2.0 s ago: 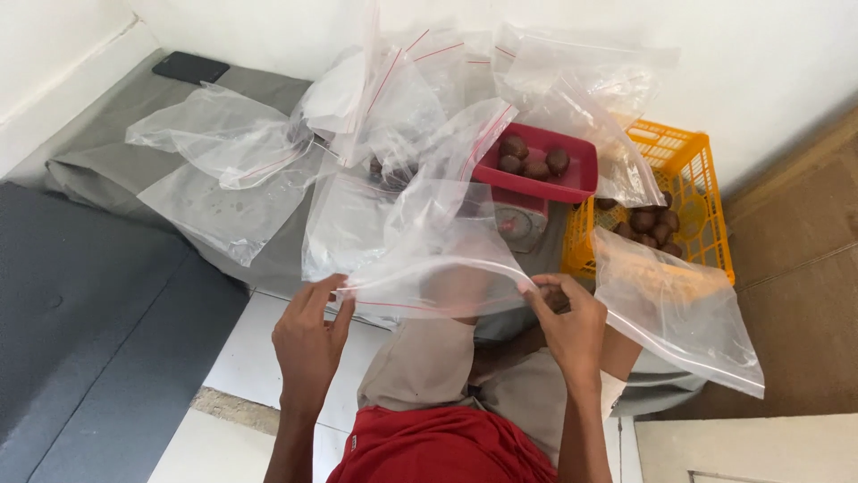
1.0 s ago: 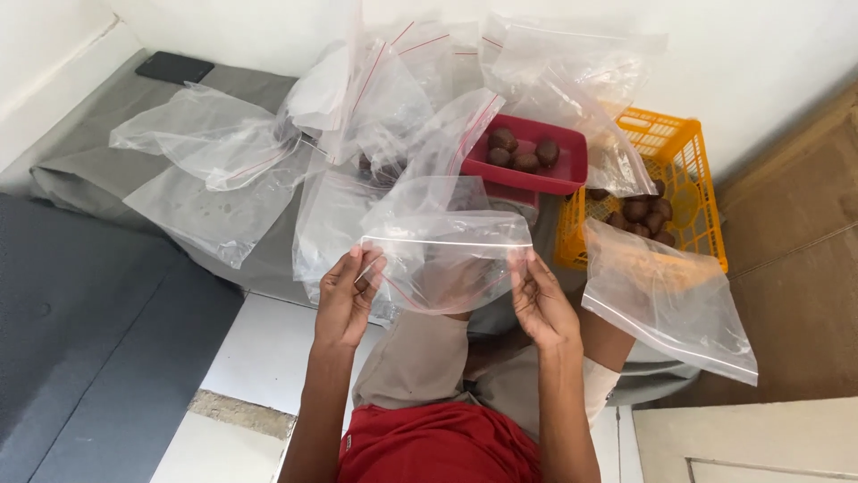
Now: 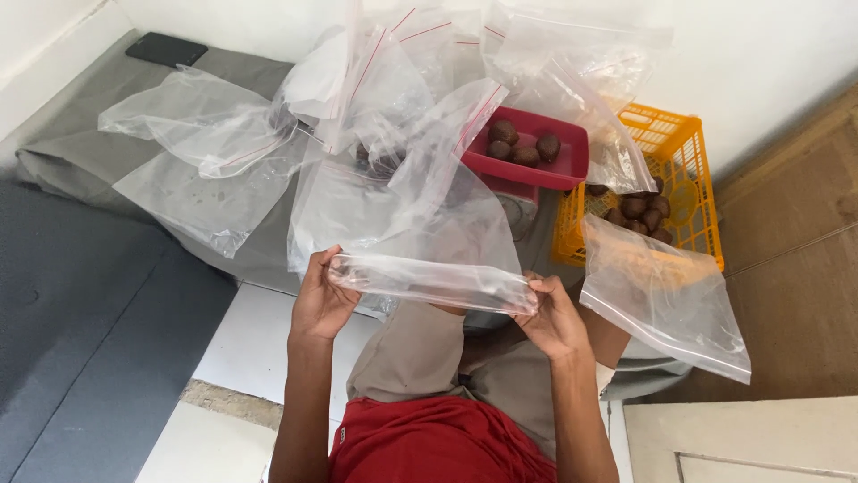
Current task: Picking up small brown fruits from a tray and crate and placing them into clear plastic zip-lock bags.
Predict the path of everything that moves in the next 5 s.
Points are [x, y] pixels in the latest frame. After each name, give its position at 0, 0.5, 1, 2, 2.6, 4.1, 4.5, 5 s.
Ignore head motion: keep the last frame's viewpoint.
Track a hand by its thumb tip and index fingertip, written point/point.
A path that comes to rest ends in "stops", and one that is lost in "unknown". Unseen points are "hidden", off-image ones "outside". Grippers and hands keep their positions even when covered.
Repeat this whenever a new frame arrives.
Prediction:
clear plastic zip-lock bag: [437, 252] [442, 251] [448, 244] [429, 274] [438, 274] [459, 240] [452, 248] [448, 266]
left hand: [337, 252]/[335, 261] [365, 285]/[354, 273] [357, 269]/[348, 247] [343, 274]/[352, 270] [325, 259]/[337, 261] [380, 278]/[371, 261] [373, 282]/[374, 262] [358, 288]/[367, 278]
right hand: [530, 280]/[527, 284] [516, 290]/[528, 288] [526, 275]/[543, 261] [511, 290]/[502, 276] [532, 297]/[522, 302] [533, 288]/[539, 266] [522, 286]/[525, 263] [524, 301]/[511, 287]

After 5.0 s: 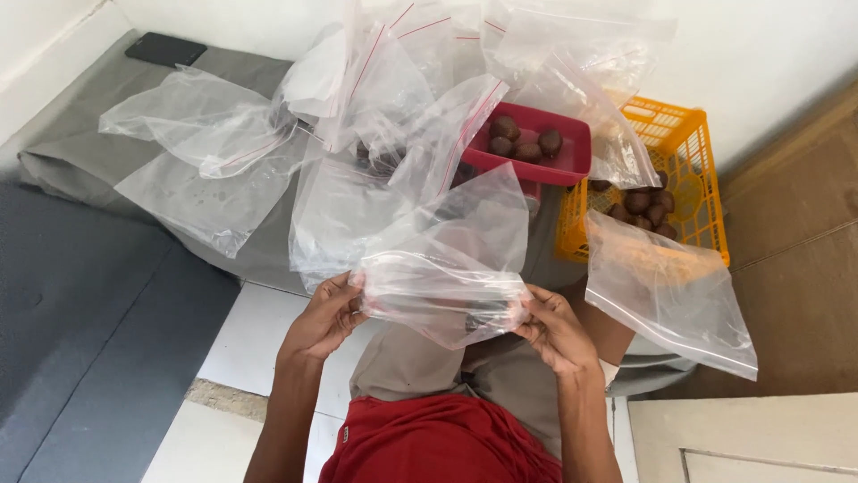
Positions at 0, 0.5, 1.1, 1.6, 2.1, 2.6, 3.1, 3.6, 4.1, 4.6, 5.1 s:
clear plastic zip-lock bag: [448, 264] [458, 267] [445, 258] [447, 264] [432, 255] [456, 227] [452, 243] [452, 252] [457, 252] [452, 264] [452, 281]
left hand: [358, 287]/[366, 277] [366, 284]/[377, 275] [355, 274]/[351, 281] [369, 279]/[375, 275] [386, 295]/[357, 246] [378, 271]/[362, 247] [380, 270]/[369, 266] [381, 279]/[370, 262] [382, 281]/[376, 264] [375, 283]/[379, 269] [361, 288]/[371, 285]
right hand: [524, 299]/[512, 285] [549, 298]/[527, 286] [533, 290]/[526, 288] [532, 309]/[530, 278] [508, 308]/[518, 280] [539, 285]/[557, 271] [534, 286]/[541, 281] [521, 301]/[530, 287] [531, 301]/[535, 283] [518, 294]/[515, 278] [533, 309]/[517, 296]

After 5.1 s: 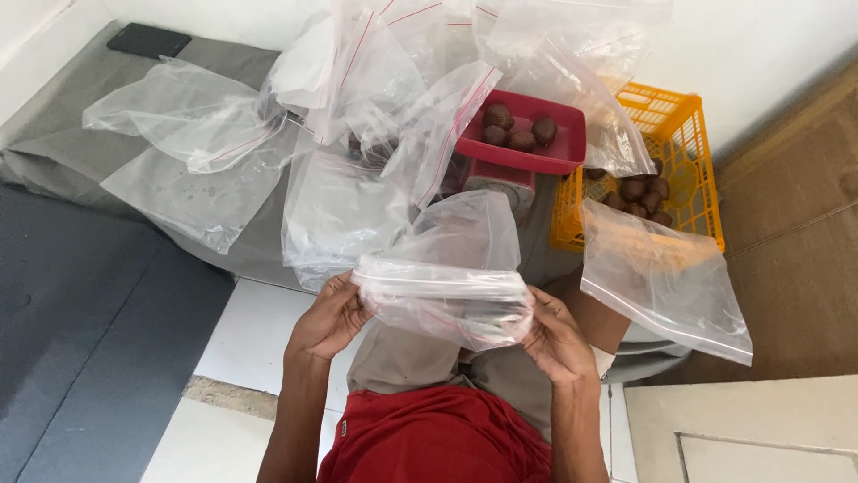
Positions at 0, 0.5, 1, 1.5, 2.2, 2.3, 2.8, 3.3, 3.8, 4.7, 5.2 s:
clear plastic zip-lock bag: [448, 274] [443, 275] [434, 261] [432, 259] [450, 244] [451, 244] [455, 244] [447, 258] [447, 270] [443, 291] [443, 281]
left hand: [356, 282]/[367, 278] [351, 276]/[364, 276] [381, 319]/[376, 304] [378, 320]/[362, 280] [383, 272]/[373, 249] [388, 273]/[372, 248] [386, 264]/[367, 245] [367, 262]/[371, 258] [359, 268]/[368, 272] [354, 313]/[354, 313] [373, 302]/[370, 271]
right hand: [530, 300]/[514, 287] [538, 301]/[535, 302] [516, 300]/[516, 298] [503, 282]/[510, 254] [507, 284]/[530, 264] [505, 285]/[523, 272] [519, 276]/[537, 259] [521, 274]/[525, 259] [528, 295]/[517, 288] [543, 308]/[549, 338] [501, 311]/[520, 275]

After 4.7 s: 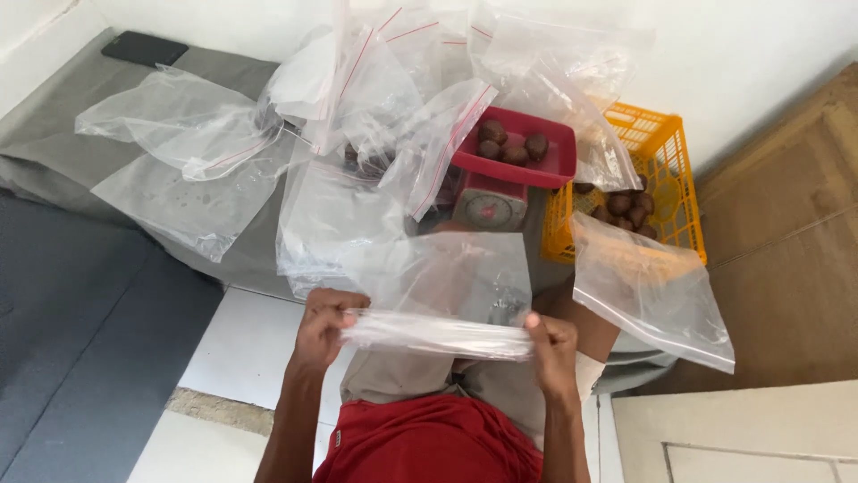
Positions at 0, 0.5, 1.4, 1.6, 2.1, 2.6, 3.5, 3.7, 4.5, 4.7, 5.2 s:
clear plastic zip-lock bag: [440, 298] [438, 289] [440, 279] [441, 274] [440, 259] [457, 241] [457, 249] [457, 250] [453, 253] stops
left hand: [352, 320]/[351, 319] [369, 309]/[366, 279] [389, 320]/[368, 270] [388, 313]/[371, 261] [382, 293]/[366, 267] [389, 284]/[373, 263] [391, 283]/[379, 265] [390, 286]/[379, 265] [392, 289]/[383, 265] stops
right hand: [536, 315]/[542, 345] [496, 318]/[514, 283] [482, 329]/[519, 264] [481, 326]/[524, 264] [511, 302]/[526, 292] [533, 293]/[548, 278] [526, 297]/[546, 287] [528, 297]/[548, 290] [529, 298]/[538, 280] [530, 298]/[536, 281] [528, 297]/[531, 282]

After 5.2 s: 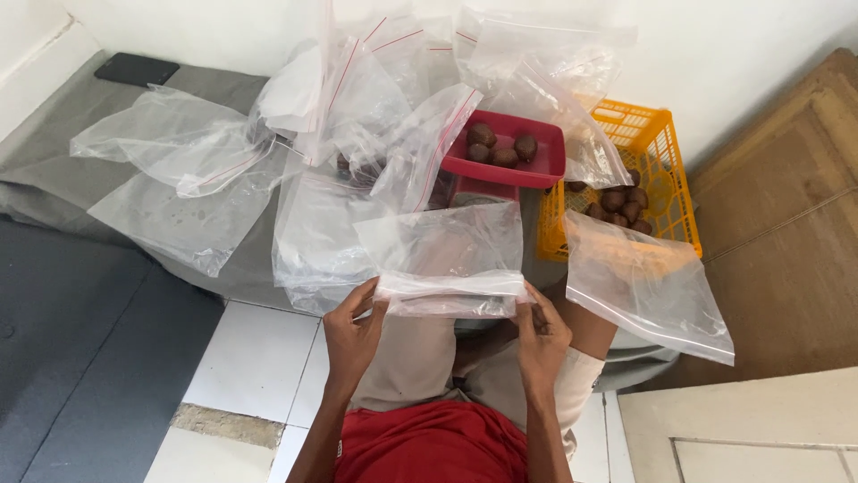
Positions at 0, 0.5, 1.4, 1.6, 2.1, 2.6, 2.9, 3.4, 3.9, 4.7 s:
clear plastic zip-lock bag: [446, 263] [449, 265] [445, 292] [442, 302] [445, 318] [446, 328] [447, 331] [437, 301] [431, 305] [441, 302]
left hand: [384, 298]/[379, 279] [384, 302]/[382, 282] [371, 307]/[374, 290] [373, 307]/[381, 296] [375, 309]/[385, 301] [366, 309]/[357, 312] [361, 304]/[377, 304] [372, 304]/[354, 342] [362, 300]/[357, 329] [379, 307]/[374, 272]
right hand: [522, 299]/[524, 283] [524, 297]/[525, 280] [520, 308]/[508, 294] [519, 311]/[504, 298] [523, 314]/[504, 299] [524, 327]/[514, 323] [533, 322]/[518, 320] [508, 311]/[507, 331] [492, 318]/[481, 298] [512, 320]/[522, 285]

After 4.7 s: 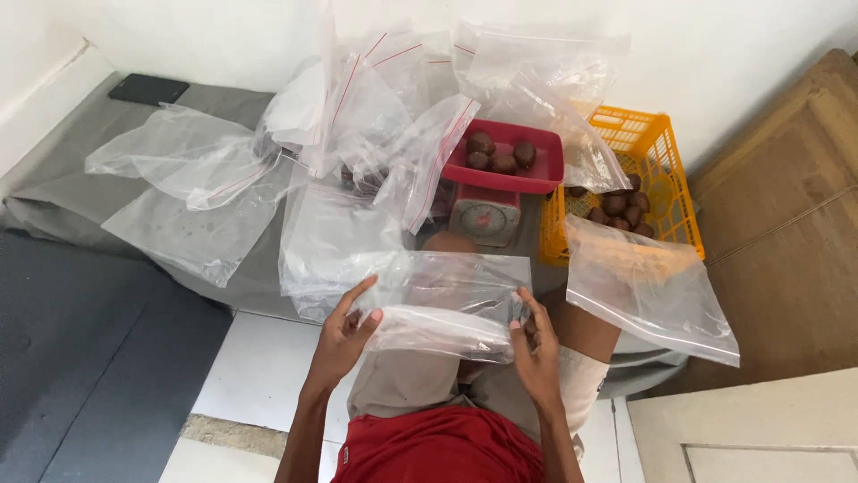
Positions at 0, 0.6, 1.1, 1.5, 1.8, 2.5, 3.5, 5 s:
clear plastic zip-lock bag: [442, 307] [441, 289] [445, 284] [450, 305] [446, 323] [446, 337] [431, 329] [444, 320]
left hand: [381, 312]/[376, 279] [374, 310]/[362, 284] [382, 304]/[371, 287] [374, 305]/[378, 293] [364, 303]/[375, 300] [364, 318]/[368, 324] [371, 308]/[341, 335] [396, 334]/[364, 269]
right hand: [513, 323]/[522, 289] [504, 323]/[528, 286] [512, 314]/[519, 297] [517, 319]/[513, 301] [526, 330]/[511, 317] [530, 328]/[526, 329] [504, 342]/[503, 308] [504, 348]/[533, 288]

